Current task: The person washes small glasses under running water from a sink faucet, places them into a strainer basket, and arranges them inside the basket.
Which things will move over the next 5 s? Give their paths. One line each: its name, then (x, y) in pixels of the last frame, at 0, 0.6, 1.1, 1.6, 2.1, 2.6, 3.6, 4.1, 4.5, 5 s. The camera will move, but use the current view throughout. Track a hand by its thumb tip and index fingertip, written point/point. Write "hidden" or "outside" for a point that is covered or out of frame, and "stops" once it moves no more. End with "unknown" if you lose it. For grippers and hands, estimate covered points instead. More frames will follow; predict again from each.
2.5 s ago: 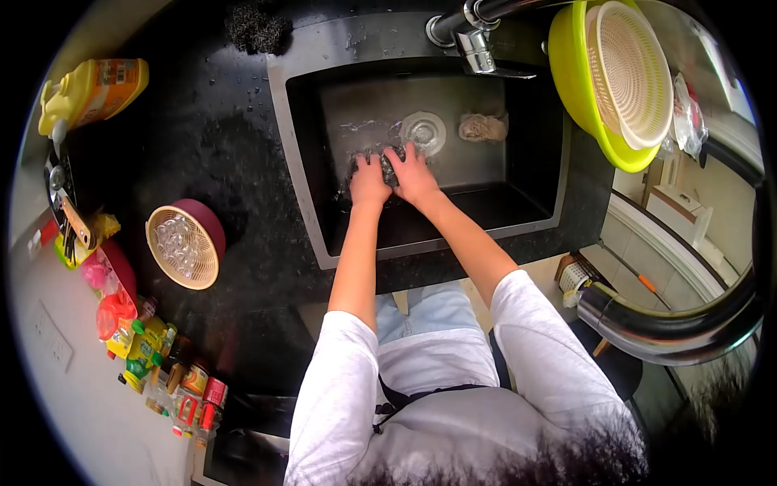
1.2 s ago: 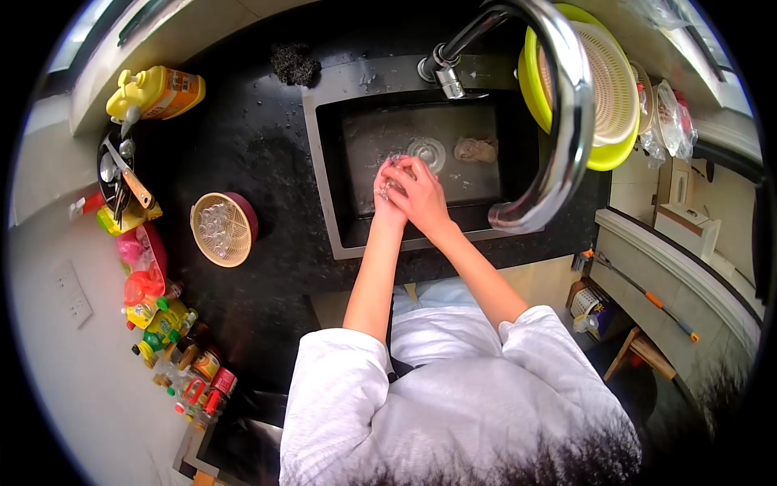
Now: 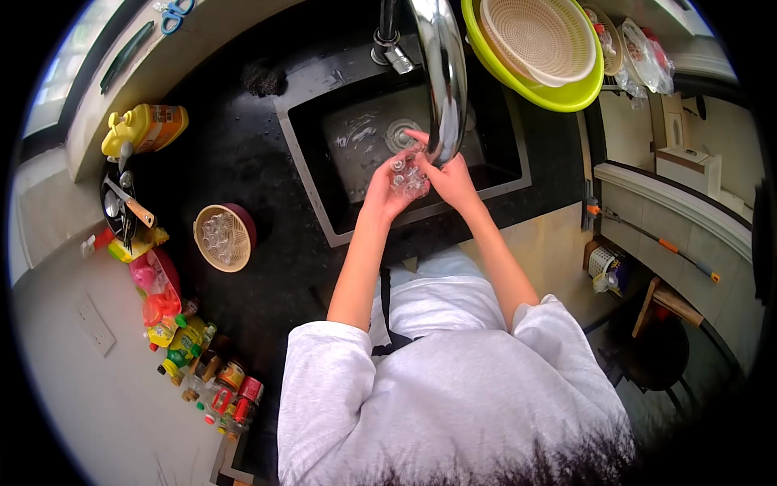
bunch of small clear glasses: (408, 175) (371, 167) (359, 143) (344, 131) (379, 154) (373, 159) (382, 161) (387, 173) (365, 175) (367, 177)
left hand: (401, 153)/(416, 152) (364, 143)/(370, 151) (371, 139)/(369, 142) (345, 127)/(357, 139) (353, 141)/(378, 141) (368, 152)/(377, 151) (396, 140)/(405, 144) (396, 162)/(393, 154) (374, 156)/(373, 140) (341, 153)/(366, 131)
right hand: (415, 159)/(414, 143) (409, 155)/(416, 152) (413, 164)/(420, 158) (424, 161)/(427, 142) (400, 172)/(403, 158) (381, 177)/(383, 162) (406, 139)/(411, 134) (399, 169)/(413, 163) (408, 149)/(419, 148) (409, 185)/(410, 165)

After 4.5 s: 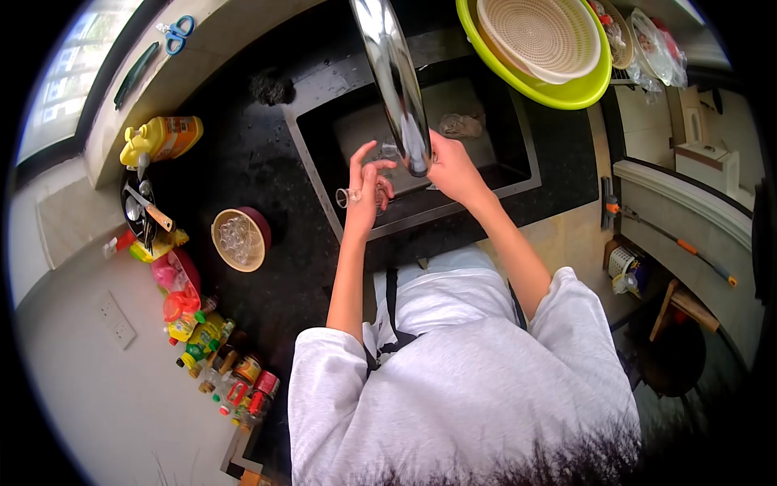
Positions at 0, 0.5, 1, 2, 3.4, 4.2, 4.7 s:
bunch of small clear glasses: (368, 180) (369, 182) (374, 188) (353, 197) (362, 193) (386, 185) (382, 150)
small clear stemmed glass: hidden hidden hidden hidden hidden (423, 163) (423, 137)
left hand: (376, 162)/(376, 146) (343, 161)/(367, 138) (344, 176)/(358, 154) (344, 184)/(356, 200) (344, 181)/(360, 162) (416, 175)/(428, 183) (413, 150)/(412, 148)
right hand: (407, 155)/(419, 152) (407, 191)/(408, 171) (399, 207)/(408, 186) (394, 182)/(383, 164) (387, 186)/(395, 185) (414, 175)/(416, 154) (422, 58)/(416, 69)

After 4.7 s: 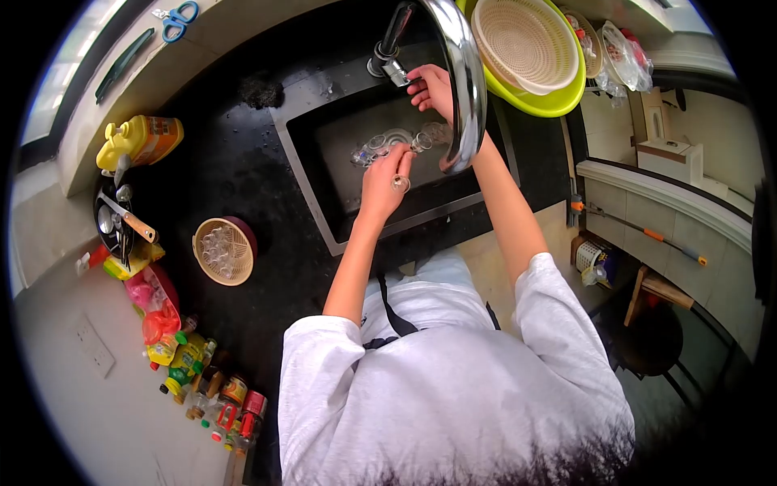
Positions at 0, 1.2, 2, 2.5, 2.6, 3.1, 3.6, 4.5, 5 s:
bunch of small clear glasses: (381, 154) (381, 172) (359, 153) (363, 146) (367, 150) (368, 172) (357, 221) (320, 284) (338, 232)
small clear stemmed glass: (421, 142) (420, 161) (400, 157) (402, 145) (402, 145) (403, 158) (426, 181) (223, 246) hidden
left hand: (412, 154)/(410, 152) (412, 174)/(412, 171) (390, 165)/(387, 162) (393, 158)/(386, 156) (400, 164)/(394, 163) (398, 171)/(403, 171) (380, 212)/(386, 219) (333, 268)/(344, 275) (371, 225)/(376, 222)
right hand: (421, 67)/(411, 77) (421, 77)/(408, 81) (400, 154)/(398, 154) (404, 149)/(402, 145) (401, 146)/(404, 145) (397, 171)/(395, 156) (429, 190)/(431, 179) (234, 248)/(221, 243) (337, 256)/(329, 240)

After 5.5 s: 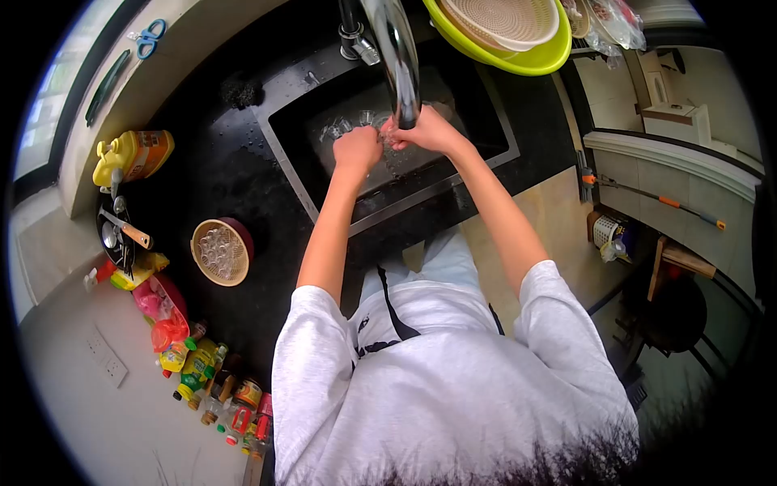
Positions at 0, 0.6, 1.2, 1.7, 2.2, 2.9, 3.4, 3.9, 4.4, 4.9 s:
bunch of small clear glasses: (344, 128) (346, 126) (348, 147) (338, 193) (332, 228) (323, 261) (316, 249) (364, 160) (348, 140) (347, 134)
small clear stemmed glass: (386, 132) (391, 132) (385, 137) (435, 139) (357, 172) (218, 246) hidden hidden hidden hidden
small clear stemmed glass: hidden hidden hidden hidden hidden hidden hidden (405, 143) (392, 139) (387, 140)
left hand: (376, 141)/(370, 143) (387, 143)/(379, 143) (382, 149)/(386, 148) (365, 186)/(367, 189) (353, 224)/(358, 225) (339, 251)/(343, 252) (336, 243)/(339, 241) (404, 178)/(405, 159) (385, 145)/(383, 139) (380, 149)/(374, 148)
right hand: (387, 133)/(388, 133) (397, 124)/(387, 124) (375, 146)/(373, 135) (436, 151)/(441, 141) (358, 182)/(358, 168) (227, 248)/(214, 243) (218, 245)/(200, 239) (397, 144)/(399, 137) (393, 134)/(389, 139) (389, 140)/(390, 138)

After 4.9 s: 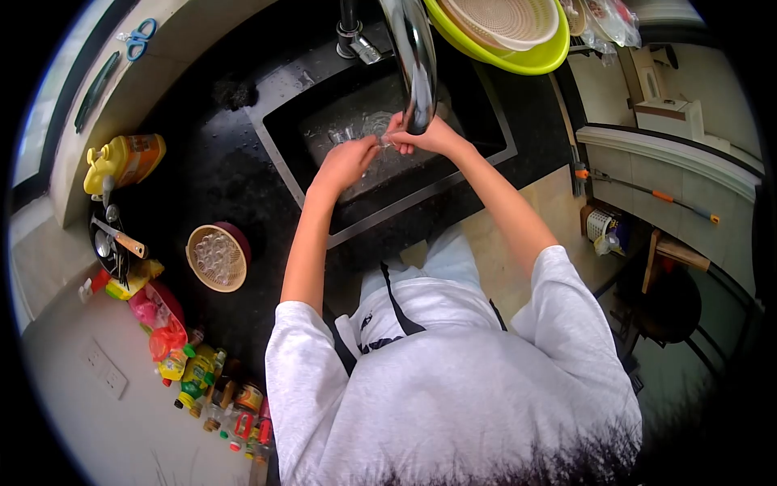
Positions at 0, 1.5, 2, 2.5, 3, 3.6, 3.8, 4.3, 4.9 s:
bunch of small clear glasses: (344, 135) (341, 173) (340, 213) (341, 250) (323, 266) (315, 250) (349, 198) (340, 171) (331, 141)
small clear stemmed glass: (385, 140) (370, 154) (313, 141) (229, 233) (223, 270) hidden hidden hidden hidden
small clear stemmed glass: hidden hidden hidden hidden hidden hidden hidden (396, 139) (379, 136)
left hand: (378, 149)/(372, 148) (367, 165)/(376, 167) (346, 204)/(344, 197) (370, 242)/(368, 239) (343, 255)/(342, 253) (338, 244)/(338, 240) (383, 221)/(377, 218) (418, 178)/(418, 170) (373, 145)/(368, 142)
right hand: (387, 140)/(388, 138) (382, 174)/(383, 147) (316, 155)/(326, 136) (231, 247)/(225, 228) (235, 273)/(223, 270) (238, 268)/(227, 258) (356, 167)/(353, 170) (387, 143)/(395, 139) (385, 130)/(380, 137)

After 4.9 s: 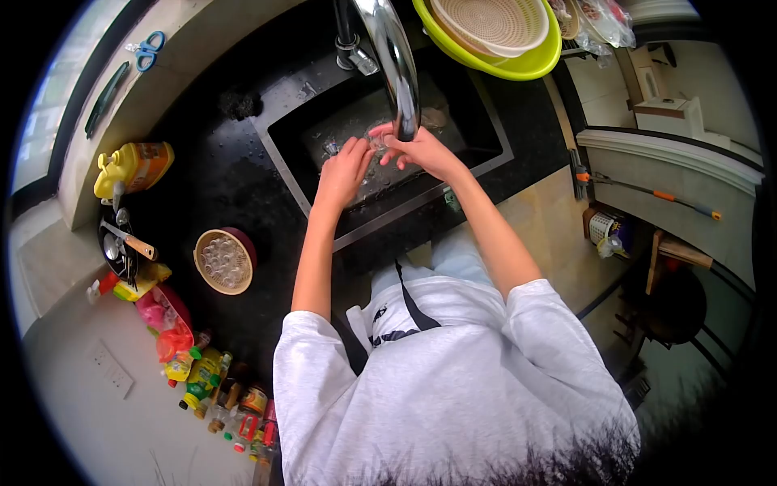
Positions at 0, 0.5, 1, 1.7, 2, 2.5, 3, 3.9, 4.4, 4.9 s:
bunch of small clear glasses: (333, 149) (333, 145) (325, 181) (316, 231) (313, 252) (316, 271) (320, 278) hidden hidden hidden
small clear stemmed glass: (378, 143) (381, 147) (387, 143) (357, 159) (327, 161) (235, 248) (237, 259) hidden hidden hidden
small clear stemmed glass: hidden hidden hidden hidden hidden hidden hidden (384, 156) (391, 135) (381, 141)
left hand: (373, 153)/(368, 150) (377, 155)/(370, 150) (379, 150)/(377, 145) (336, 196)/(333, 195) (341, 230)/(338, 229) (341, 255)/(337, 253) (346, 263)/(341, 258) (399, 202)/(398, 196) (388, 136)/(388, 125) (372, 148)/(371, 142)
right hand: (383, 138)/(379, 145) (382, 146)/(381, 147) (391, 145)/(389, 132) (368, 151)/(364, 165) (334, 149)/(331, 164) (234, 243)/(235, 230) (245, 264)/(235, 255) (384, 159)/(386, 153) (390, 134)/(384, 126) (389, 137)/(393, 138)

